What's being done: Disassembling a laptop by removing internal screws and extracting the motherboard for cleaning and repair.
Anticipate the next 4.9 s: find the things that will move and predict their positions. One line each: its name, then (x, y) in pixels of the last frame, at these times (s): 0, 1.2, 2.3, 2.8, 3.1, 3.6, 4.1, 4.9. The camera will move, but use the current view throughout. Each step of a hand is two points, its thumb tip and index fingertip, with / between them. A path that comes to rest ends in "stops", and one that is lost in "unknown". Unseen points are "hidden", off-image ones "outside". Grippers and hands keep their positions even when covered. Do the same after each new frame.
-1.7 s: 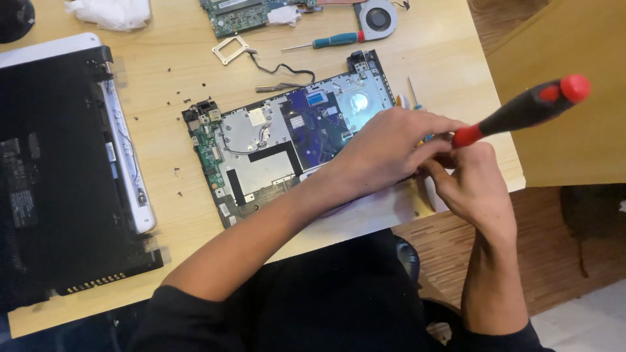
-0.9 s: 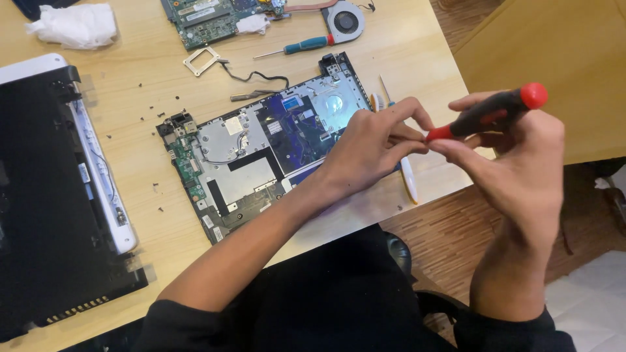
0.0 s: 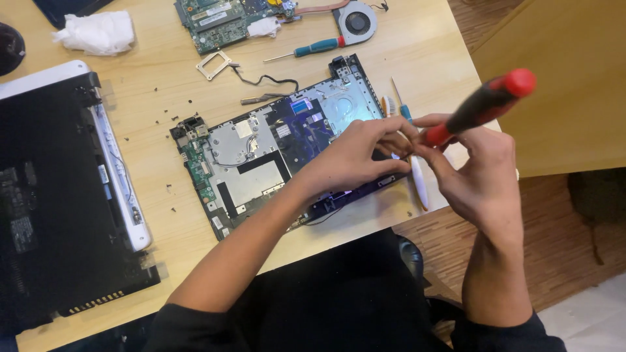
large red and black screwdriver: (469, 113) (538, 167) (471, 169) (447, 150) (444, 148) (434, 167) (439, 145) (418, 152)
left hand: (411, 172)/(418, 148) (393, 165)/(392, 166) (213, 155)/(195, 133) (381, 183)/(394, 169) (379, 183)/(393, 170) (377, 185)/(382, 183) (386, 190)/(389, 157) (382, 182)/(375, 174)
right hand: (420, 143)/(425, 144) (464, 150)/(485, 151) (396, 176)/(413, 169) (384, 163)/(397, 160) (383, 165)/(400, 160) (384, 184)/(376, 176) (381, 169)/(395, 158) (367, 188)/(366, 159)

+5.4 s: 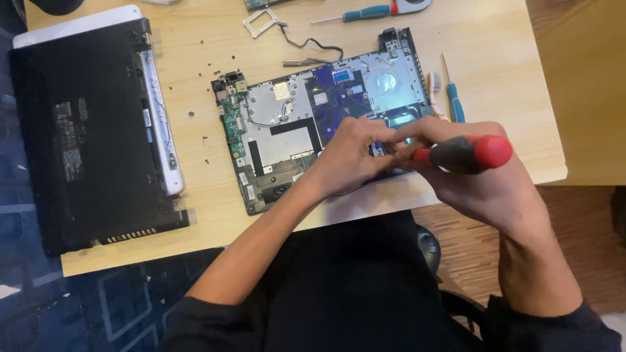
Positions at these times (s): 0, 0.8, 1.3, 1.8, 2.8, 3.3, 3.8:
large red and black screwdriver: (455, 154) (464, 140) (476, 107) (294, 167) (251, 172) (229, 62) (515, 47)
orange and white toothbrush: (435, 106) (435, 106) (435, 106) (435, 106) (435, 106) (435, 106) (476, 147)
left hand: (404, 154)/(408, 156) (401, 157)/(402, 169) (433, 164)/(396, 149) (279, 190)/(284, 175) (257, 194)/(254, 180) (251, 129)/(233, 123) outside
right hand: (399, 162)/(393, 144) (427, 166)/(413, 167) (403, 135)/(426, 113) (260, 193)/(277, 184) (226, 201)/(244, 184) (457, 139)/(465, 141) (456, 178)/(469, 153)

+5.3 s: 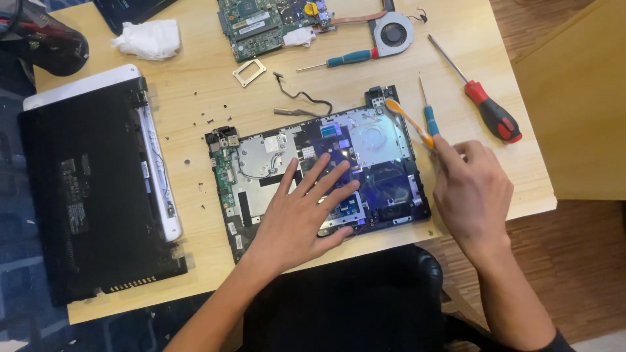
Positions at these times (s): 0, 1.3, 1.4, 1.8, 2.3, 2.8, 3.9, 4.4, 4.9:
orange and white toothbrush: (419, 131) (388, 155) (364, 171) (335, 136) (433, 130) (400, 114) (469, 161) (457, 148) (456, 155)
left hand: (355, 230)/(360, 182) (355, 234)/(343, 205) (362, 247)/(344, 201) (353, 244)/(344, 209) (351, 241)/(345, 208) (359, 237)/(349, 197) (308, 219)/(305, 189) (405, 210)/(400, 193) (338, 202)/(336, 176)
right hand: (437, 153)/(434, 140) (429, 171)/(406, 154) (400, 184)/(383, 167) (365, 149)/(355, 139) (466, 146)/(452, 134) (406, 138)/(412, 136) (477, 180)/(479, 161) (463, 165)/(463, 151) (455, 112)/(436, 93)

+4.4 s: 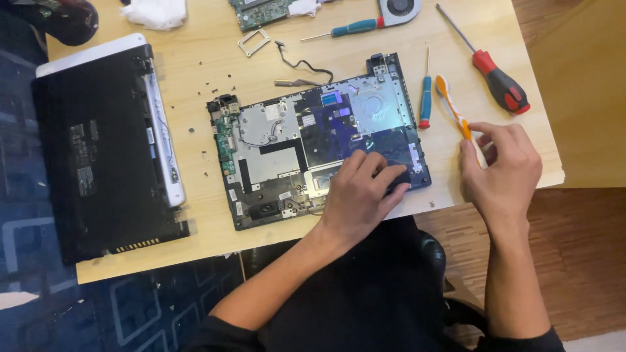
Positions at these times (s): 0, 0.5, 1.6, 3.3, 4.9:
large red and black screwdriver: (487, 66) (487, 66) (563, 58) (547, 200) (490, 141)
left hand: (405, 184)/(401, 167) (336, 171)/(335, 144) (214, 135)/(209, 128) (404, 172)/(411, 175) (417, 165)/(417, 170)
right hand: (468, 142)/(470, 127) (463, 85)/(443, 64) (563, 74)/(571, 50) (548, 216)/(551, 195) (443, 153)/(476, 157)

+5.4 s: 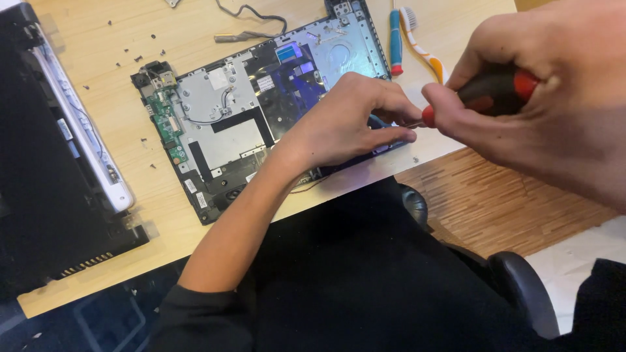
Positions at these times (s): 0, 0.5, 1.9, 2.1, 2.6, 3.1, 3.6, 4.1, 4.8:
large red and black screwdriver: (479, 98) (482, 101) (496, 90) (487, 112) (470, 130) (510, 86) (412, 18) stops
left hand: (414, 136)/(426, 125) (410, 137)/(423, 128) (418, 143)/(423, 123) (422, 138)/(414, 130) (415, 137)/(424, 130) (212, 139)/(212, 117) (119, 127)/(116, 103) outside outside

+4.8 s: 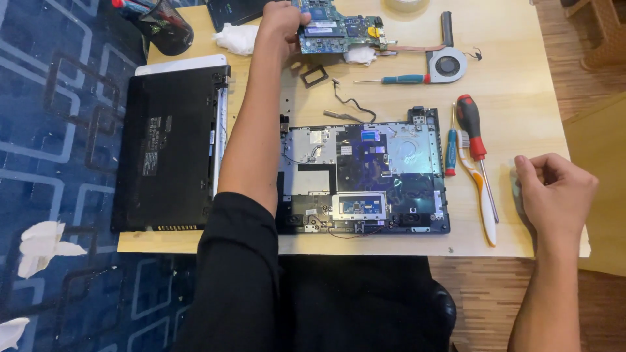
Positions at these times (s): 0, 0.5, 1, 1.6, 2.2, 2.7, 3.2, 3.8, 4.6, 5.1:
laptop motherboard: (335, 27) (367, 88) (373, 168) (369, 170) (374, 173) (369, 171) (368, 171) (370, 173) (375, 177) (379, 173)
left hand: (309, 15)/(299, 11) (334, 77)/(329, 54) (358, 165)/(343, 137) (353, 194)/(342, 154) (361, 222)/(344, 166) (355, 216)/(344, 172) (342, 207)/(341, 175) (341, 208)/(342, 179) (348, 205)/(359, 187) (350, 199)/(356, 185)
right hand: (522, 159)/(522, 176) (544, 155)/(542, 169) (409, 225)/(405, 154) (421, 206)/(400, 159) (444, 215)/(418, 162) (440, 215)/(420, 165) (443, 212)/(418, 167) (449, 210)/(425, 183) (449, 216)/(430, 186) (449, 218)/(438, 180)

